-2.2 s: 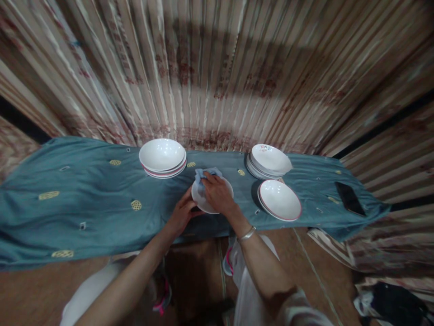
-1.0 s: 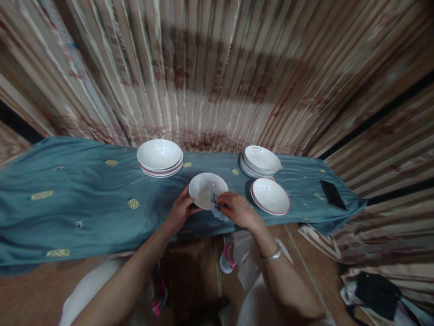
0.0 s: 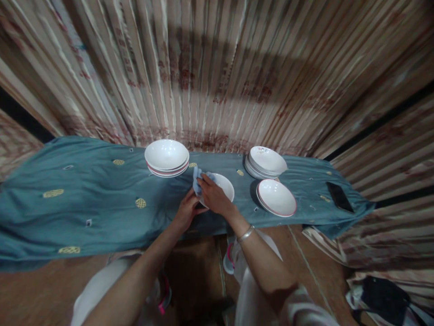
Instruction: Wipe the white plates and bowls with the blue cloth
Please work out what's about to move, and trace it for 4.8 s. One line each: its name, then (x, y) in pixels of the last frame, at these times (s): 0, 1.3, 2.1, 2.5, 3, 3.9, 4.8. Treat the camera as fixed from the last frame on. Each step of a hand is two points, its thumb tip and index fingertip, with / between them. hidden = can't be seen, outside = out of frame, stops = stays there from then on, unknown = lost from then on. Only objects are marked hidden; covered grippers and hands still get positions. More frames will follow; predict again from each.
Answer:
light blue cloth: (201, 181) (223, 199) (207, 190) (219, 187) (208, 196) (217, 175) (212, 207)
right hand: (203, 191)/(195, 179) (226, 203)/(222, 206) (209, 196)/(203, 194) (216, 195)/(215, 196) (212, 199)/(205, 201) (214, 185)/(210, 175) (215, 210)/(210, 205)

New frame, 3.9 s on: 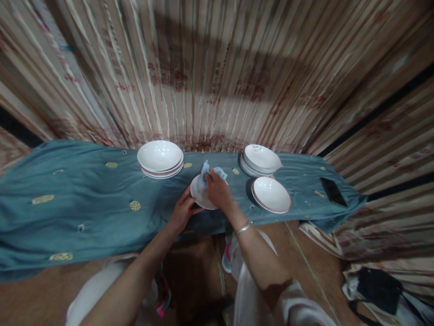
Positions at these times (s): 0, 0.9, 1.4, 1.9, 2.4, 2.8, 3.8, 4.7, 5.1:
light blue cloth: (212, 175) (207, 207) (192, 196) (199, 178) (222, 177) (219, 190) (218, 184) (217, 185) (228, 179)
left hand: (199, 198)/(196, 182) (197, 196)/(195, 183) (189, 191)/(195, 190) (198, 197)/(196, 183) (198, 197)/(196, 182) (198, 197)/(195, 182) (198, 196)/(196, 182) (196, 196)/(188, 180) (218, 209)/(221, 207)
right hand: (209, 185)/(205, 175) (211, 209)/(205, 205) (196, 201)/(186, 194) (199, 188)/(192, 176) (220, 187)/(215, 181) (217, 201)/(217, 205) (212, 195)/(211, 197) (219, 183)/(215, 183) (233, 172)/(226, 172)

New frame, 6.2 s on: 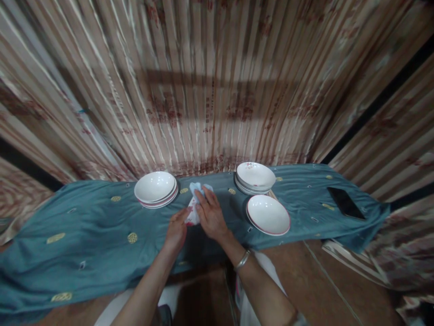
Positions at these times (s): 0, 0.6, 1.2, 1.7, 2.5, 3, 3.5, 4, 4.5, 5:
small white bowl with red flowers: (196, 206) (193, 205) (190, 207) (191, 208) (186, 210) (185, 210) (187, 210) (189, 210) (188, 208) (188, 204)
light blue cloth: (200, 194) (188, 202) (198, 192) (188, 201) (200, 195) (202, 205) (197, 192) (203, 194) (206, 195) (201, 207)
left hand: (194, 208)/(193, 208) (183, 208)/(184, 206) (182, 207)/(187, 201) (182, 206)/(185, 206) (174, 206)/(182, 202) (173, 207)/(180, 202) unknown
right hand: (198, 206)/(195, 191) (185, 223)/(179, 207) (199, 205)/(196, 191) (186, 218)/(182, 202) (201, 203)/(197, 193) (203, 203)/(198, 196) (197, 211)/(194, 195) (206, 196)/(200, 192) (199, 211)/(204, 197) (188, 233)/(195, 210)

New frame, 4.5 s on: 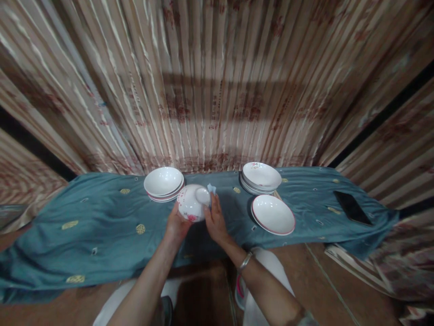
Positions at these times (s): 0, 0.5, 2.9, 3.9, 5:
small white bowl with red flowers: (194, 203) (195, 199) hidden (201, 203) (210, 206)
light blue cloth: (212, 192) (207, 203) (215, 193) (213, 207) (210, 196)
right hand: (205, 207)/(210, 193) (194, 227)/(201, 205) (219, 194)/(214, 190) (202, 224)/(208, 207) (207, 209)/(205, 196)

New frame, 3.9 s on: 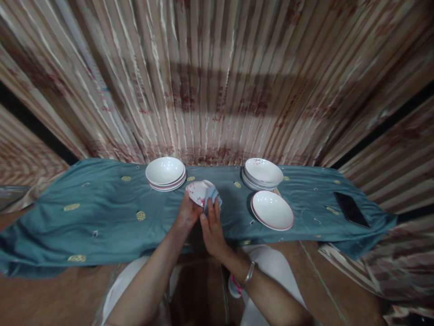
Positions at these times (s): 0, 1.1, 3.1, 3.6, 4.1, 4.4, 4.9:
small white bowl with red flowers: (201, 195) (210, 198) (207, 195) (210, 197) (214, 200) (215, 201) (210, 199)
light blue cloth: (213, 199) (211, 188) (217, 205) (212, 198) (213, 181) (219, 181) (220, 184)
left hand: (189, 189)/(198, 182) (199, 193)/(205, 194) (195, 191)/(202, 190) unknown
right hand: (201, 215)/(208, 199) (208, 200)/(206, 188) (203, 219)/(215, 202) (200, 220)/(198, 204) (212, 196)/(208, 184) (225, 183)/(219, 179) (227, 184)/(219, 186)

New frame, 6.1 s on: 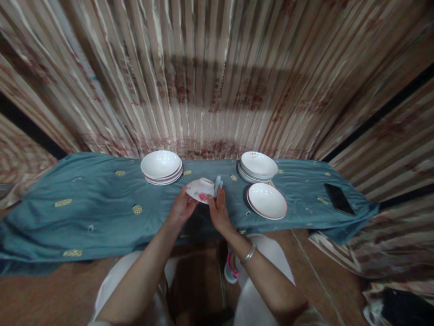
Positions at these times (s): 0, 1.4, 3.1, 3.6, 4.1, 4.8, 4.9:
small white bowl with red flowers: (201, 191) (203, 195) hidden (205, 196) (209, 199) stops
light blue cloth: (218, 186) (212, 180) (219, 185) (216, 190) (202, 185) (214, 181) (214, 183)
right hand: (209, 196)/(218, 184) (213, 191)/(212, 180) (217, 192)/(216, 183) (215, 202)/(210, 191) (206, 198)/(201, 185) (218, 181)/(214, 186) (216, 183)/(212, 188)

